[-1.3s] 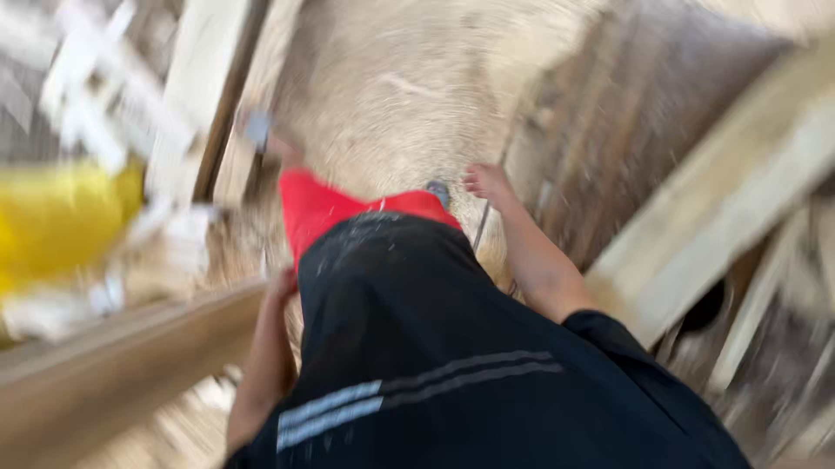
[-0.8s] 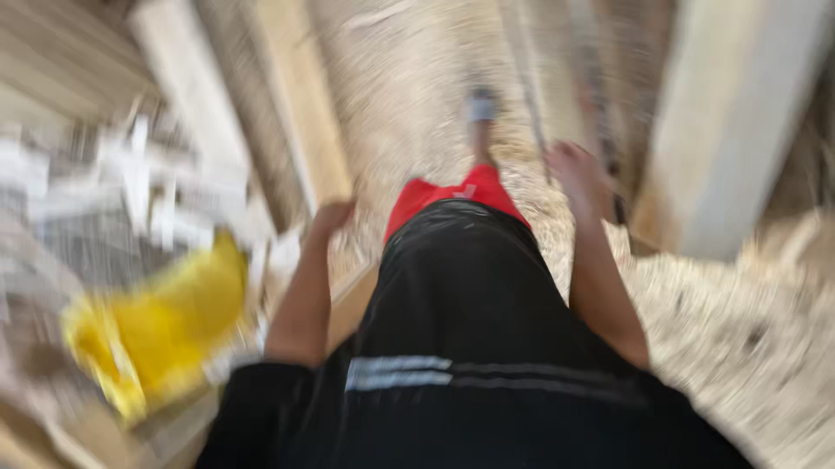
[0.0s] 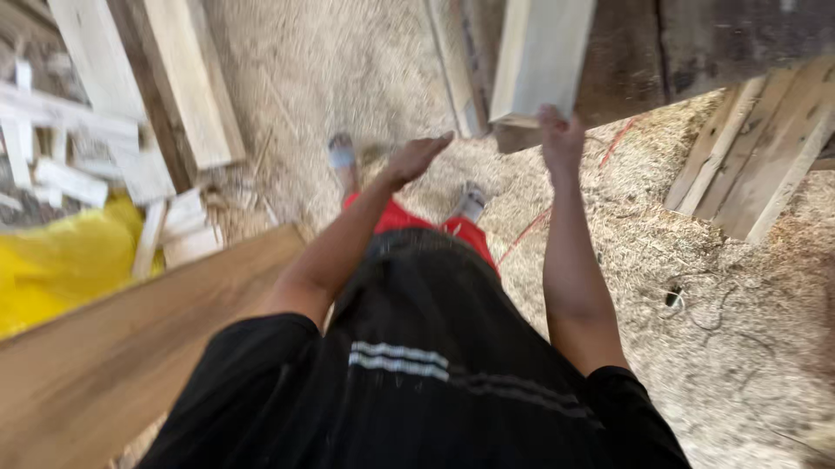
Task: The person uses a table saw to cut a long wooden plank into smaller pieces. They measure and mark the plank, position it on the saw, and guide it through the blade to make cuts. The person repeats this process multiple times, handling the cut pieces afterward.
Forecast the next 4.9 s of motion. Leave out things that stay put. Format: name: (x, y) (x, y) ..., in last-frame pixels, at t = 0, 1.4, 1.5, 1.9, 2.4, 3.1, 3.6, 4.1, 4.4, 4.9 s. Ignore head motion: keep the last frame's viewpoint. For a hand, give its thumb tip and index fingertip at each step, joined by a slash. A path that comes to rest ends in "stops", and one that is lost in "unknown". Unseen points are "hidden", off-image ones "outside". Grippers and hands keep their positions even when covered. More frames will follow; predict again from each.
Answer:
long thick pale wooden plank: (545, 46) (531, 48) (543, 46) (550, 69) (549, 75) (531, 141) (542, 79) (533, 83) (527, 93) (554, 67)
left hand: (445, 132)/(438, 142) (497, 201)/(508, 213) (509, 206)/(521, 219) (526, 201)/(520, 218) (508, 226)/(494, 235) (476, 242)/(467, 265) (477, 255)/(465, 266) (478, 254)/(462, 269) (480, 235)/(467, 256) (519, 212)/(509, 202)
right hand: (543, 106)/(553, 111) (508, 255)/(567, 216) (528, 260)/(589, 218) (562, 246)/(621, 192) (592, 207)/(567, 204) (687, 186)/(714, 162) (709, 102)/(734, 65) (654, 167)/(651, 168) (585, 242)/(565, 230) (584, 229)/(572, 214)

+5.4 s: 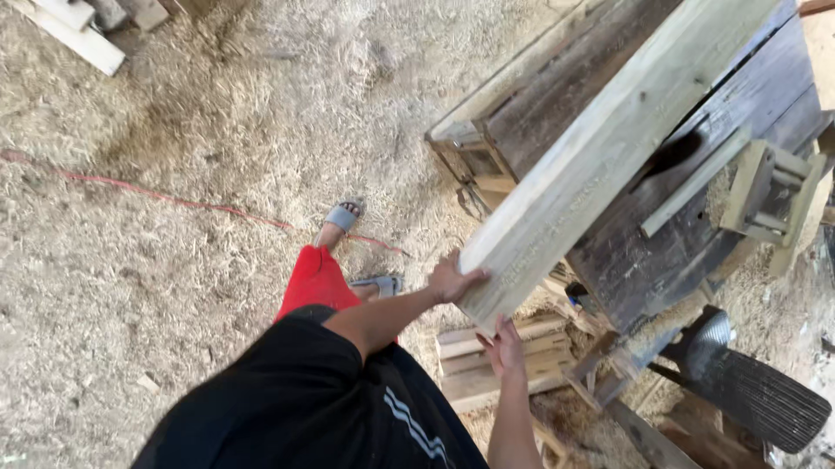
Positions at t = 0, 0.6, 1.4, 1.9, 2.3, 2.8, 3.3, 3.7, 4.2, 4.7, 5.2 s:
long thick pale wooden plank: (620, 137) (592, 133) (553, 178) (523, 179) (530, 162) (525, 167) (516, 172) (516, 172) (516, 172) hidden hidden
left hand: (489, 273)/(462, 251) (438, 275)/(403, 206) (426, 243)/(424, 245) (404, 242)/(380, 256) (386, 235)/(372, 224) (420, 233)/(405, 229) (388, 171)/(377, 172) (329, 329)/(308, 325) (457, 389)/(438, 381) (449, 390)/(438, 370) outside
right hand: (501, 313)/(497, 304) (445, 257)/(408, 240) (434, 298)/(444, 283) (449, 298)/(436, 287) (432, 273)/(406, 249) (432, 267)/(430, 268) (396, 359)/(400, 348) (294, 456)/outside (377, 467)/(353, 458) outside outside

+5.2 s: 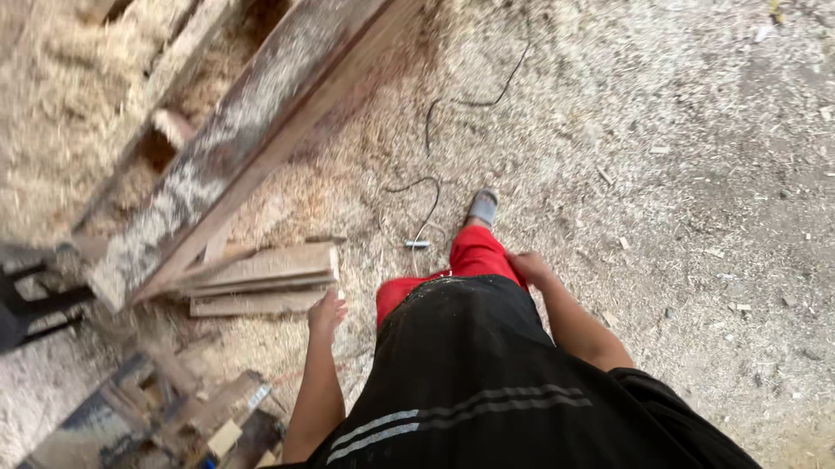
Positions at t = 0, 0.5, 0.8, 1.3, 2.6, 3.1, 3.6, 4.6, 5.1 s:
red and yellow tape measure: hidden hidden hidden outside (586, 189) (558, 339) (451, 464) outside outside
claw hammer with dark handle: hidden hidden outside outside (431, 343) (344, 435) outside hidden hidden
left hand: (335, 281)/(342, 290) outside outside outside (584, 216)/(574, 208) (536, 371)/(538, 348) outside outside outside
right hand: (501, 242)/(507, 256) outside/(559, 9) outside outside (456, 354)/(453, 340) (288, 466)/(310, 431) outside outside unknown

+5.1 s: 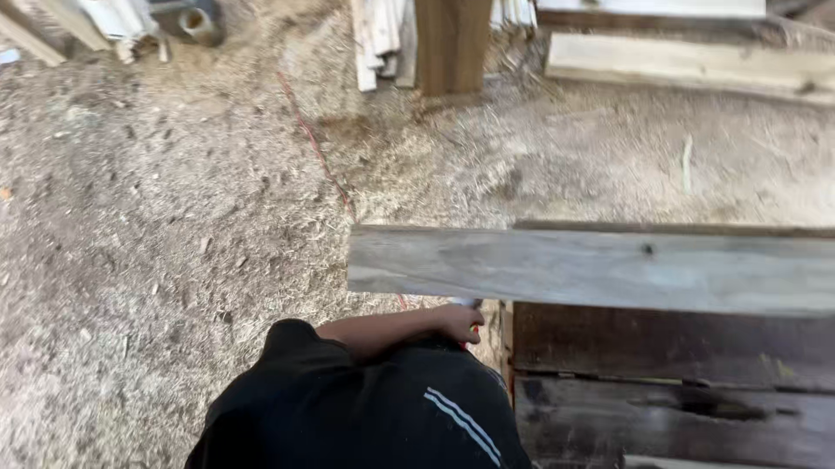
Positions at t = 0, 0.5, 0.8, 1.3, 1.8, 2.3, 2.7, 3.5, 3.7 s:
red and yellow tape measure: (472, 332) (535, 339) (566, 344) (563, 336) (563, 336) (563, 336) (563, 336) (516, 385) (503, 372)
narrow pale wooden fence strip: (678, 464) (678, 464) (678, 464) outside outside outside (666, 462) (644, 445) (644, 445)
left hand: (479, 345)/(484, 327) (537, 357)/(547, 332) (578, 370)/(603, 340) outside outside outside/(655, 468) (573, 459)/(608, 430) (523, 412)/(516, 393) (510, 399)/(497, 379)

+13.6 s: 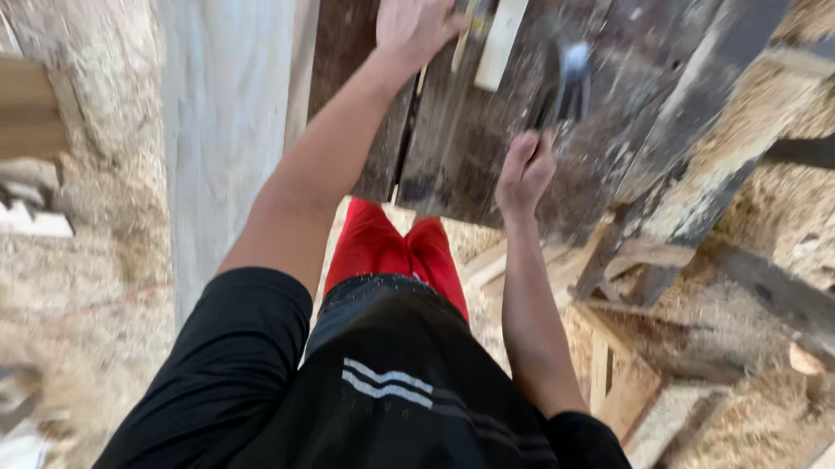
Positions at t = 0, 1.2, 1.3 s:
red and yellow tape measure: (457, 22) outside outside
claw hammer with dark handle: (555, 104) (541, 139) (540, 142)
left hand: (471, 24)/(448, 15) outside outside
right hand: (531, 132)/(517, 144) (529, 157)/(532, 171) (528, 160)/(531, 171)

